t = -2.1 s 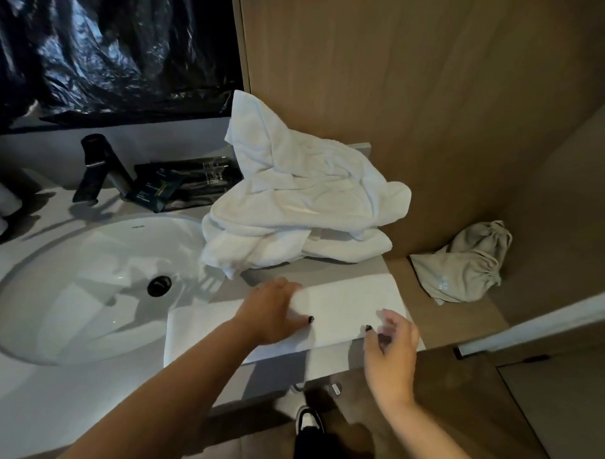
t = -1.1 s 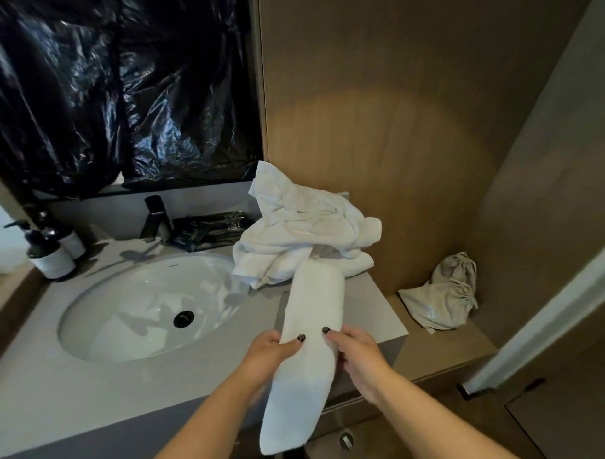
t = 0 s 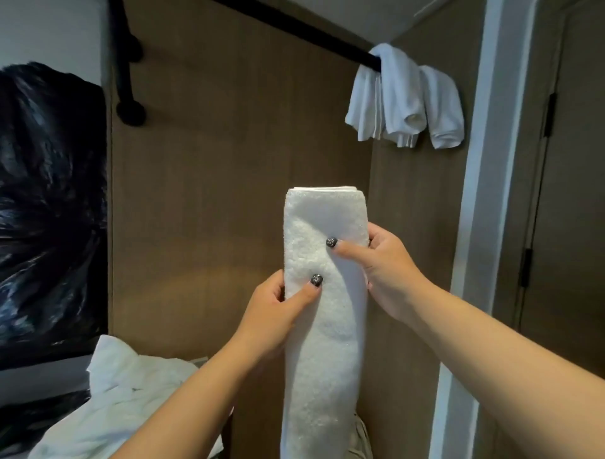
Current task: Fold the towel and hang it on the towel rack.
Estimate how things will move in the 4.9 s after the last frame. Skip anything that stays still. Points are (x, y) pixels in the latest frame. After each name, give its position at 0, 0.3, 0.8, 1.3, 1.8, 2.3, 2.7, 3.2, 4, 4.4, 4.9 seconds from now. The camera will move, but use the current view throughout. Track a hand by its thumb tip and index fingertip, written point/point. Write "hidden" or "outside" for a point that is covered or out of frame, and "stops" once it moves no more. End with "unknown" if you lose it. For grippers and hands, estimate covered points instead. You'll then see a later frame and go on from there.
white towel folded into a narrow strip: (325, 326) (381, 229) (376, 148) (359, 63) (348, 66) (355, 85) (355, 85) (344, 85) (349, 81) stops
left hand: (320, 287)/(317, 275) (378, 171)/(365, 174) (390, 70)/(374, 84) (359, 93)/(346, 84) (350, 90)/(341, 77) (326, 83)/(326, 78) (347, 87)/(342, 72) (342, 107)/(343, 98) (338, 98)/(341, 97) (347, 110)/(344, 106) (347, 113)/(334, 120)
right hand: (330, 247)/(329, 229) (408, 153)/(409, 137) (390, 115)/(393, 109) (372, 34)/(374, 37) (358, 14)/outside (317, 23)/(313, 48) (319, 27)/(325, 31) (348, 43)/(342, 36) (366, 88)/(370, 84) (363, 102)/(352, 108) (363, 111)/(357, 120)

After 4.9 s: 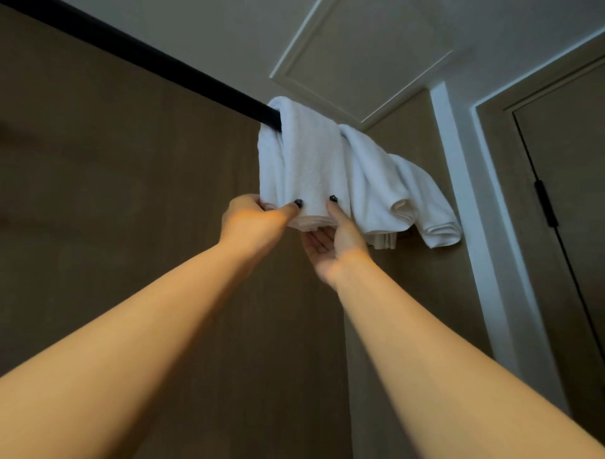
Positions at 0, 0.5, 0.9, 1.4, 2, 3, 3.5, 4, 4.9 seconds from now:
left hand: (299, 200)/(281, 213) (255, 263)/(228, 242) (214, 414)/(170, 342) unknown
right hand: (324, 198)/(316, 213) (365, 278)/(365, 292) (286, 458)/(297, 366) unknown

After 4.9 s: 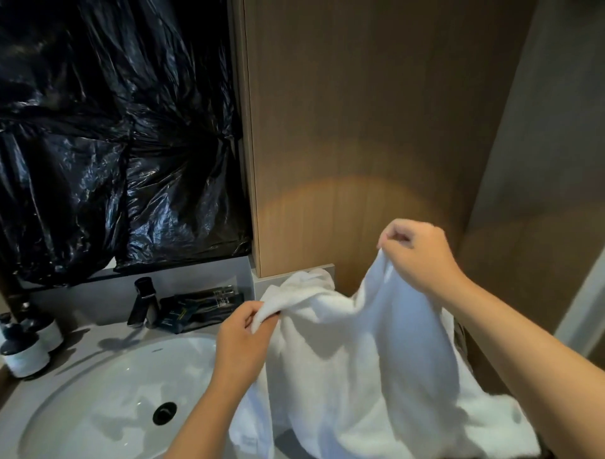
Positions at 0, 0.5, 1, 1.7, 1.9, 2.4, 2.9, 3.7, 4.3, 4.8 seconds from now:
white hand towel: (373, 369) (365, 389) (371, 360) (366, 380) (375, 381) (372, 387) (366, 377) (362, 375) (372, 379) (361, 339)
left hand: (273, 314)/(277, 314) (330, 320)/(333, 319) (266, 353)/(278, 331) (304, 295)/(311, 306) (329, 297)/(331, 294) (335, 308)/(346, 325) (286, 309)/(292, 298) (294, 305)/(302, 303) (343, 312)/(347, 319) (279, 288)/(282, 297)
right hand: (384, 239)/(378, 249) (360, 315)/(377, 333) (374, 274)/(396, 296) (382, 297)/(393, 321) (384, 297)/(385, 312) (379, 311)/(395, 324) (402, 296)/(404, 306) (397, 302)/(392, 306) (379, 314)/(375, 314) (423, 276)/(418, 276)

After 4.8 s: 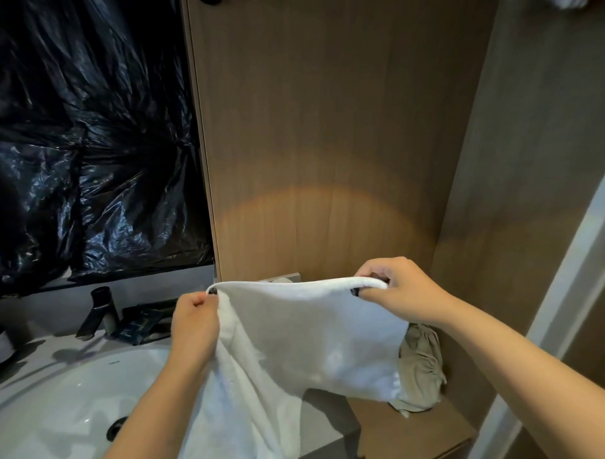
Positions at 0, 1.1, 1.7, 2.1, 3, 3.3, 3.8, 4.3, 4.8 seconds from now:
white hand towel: (288, 355) (264, 412) (247, 434) (245, 423) (270, 340) (281, 336) (352, 342) (383, 361) (390, 433)
left hand: (214, 301)/(218, 310) (249, 315)/(256, 307) (234, 337)/(246, 319) (238, 324)/(232, 295) (161, 268)/(157, 245) (180, 265)/(191, 246) (254, 247)/(262, 231) (297, 264)/(285, 257) (313, 324)/(297, 318)
right hand: (355, 288)/(348, 289) (276, 329)/(303, 344) (247, 329)/(257, 336) (262, 318)/(263, 337) (340, 251)/(348, 250) (365, 265)/(368, 267) (442, 243)/(458, 263) (473, 280)/(488, 275) (431, 343)/(418, 352)

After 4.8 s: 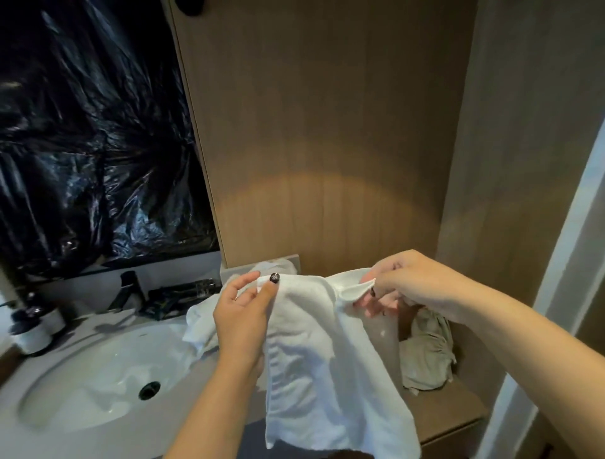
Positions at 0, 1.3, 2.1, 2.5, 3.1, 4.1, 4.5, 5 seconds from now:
white hand towel: (331, 364) outside outside outside outside outside outside outside
left hand: (273, 280)/(261, 276) (190, 437)/(191, 433) (260, 430)/(262, 416) (264, 441)/(278, 420) outside/(234, 414) (200, 449)/(192, 386) (180, 405)/(185, 383) (139, 391)/(125, 374)
right hand: (370, 292)/(357, 298) outside outside (281, 447)/(277, 442) (248, 424)/(245, 418) (307, 410)/(338, 403) (307, 429)/(339, 431) (295, 430)/(337, 438)

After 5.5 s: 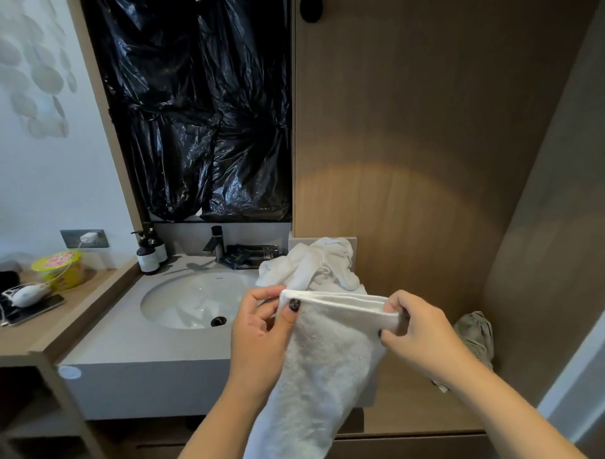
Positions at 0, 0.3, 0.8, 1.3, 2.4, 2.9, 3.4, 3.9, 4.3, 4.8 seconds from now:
white hand towel: (317, 369) (309, 389) (318, 372) (314, 385) (369, 340) (347, 351) (321, 343) (298, 353) (302, 355) (312, 319)
left hand: (296, 303)/(285, 290) (305, 319)/(289, 308) (298, 309)/(291, 313) (288, 322)/(284, 319) (288, 370)/(272, 384) (266, 337)/(255, 344) (227, 324)/(234, 323) (207, 305)/(213, 322) (225, 307)/(221, 331) (249, 283)/(249, 301)
right hand: (375, 333)/(381, 318) (332, 330)/(327, 331) (317, 305)/(299, 291) (289, 305)/(278, 295) (438, 237)/(431, 234) (444, 274)/(437, 269) (426, 287)/(421, 282) (407, 310)/(404, 306) (402, 323)/(399, 319) (384, 290)/(381, 287)

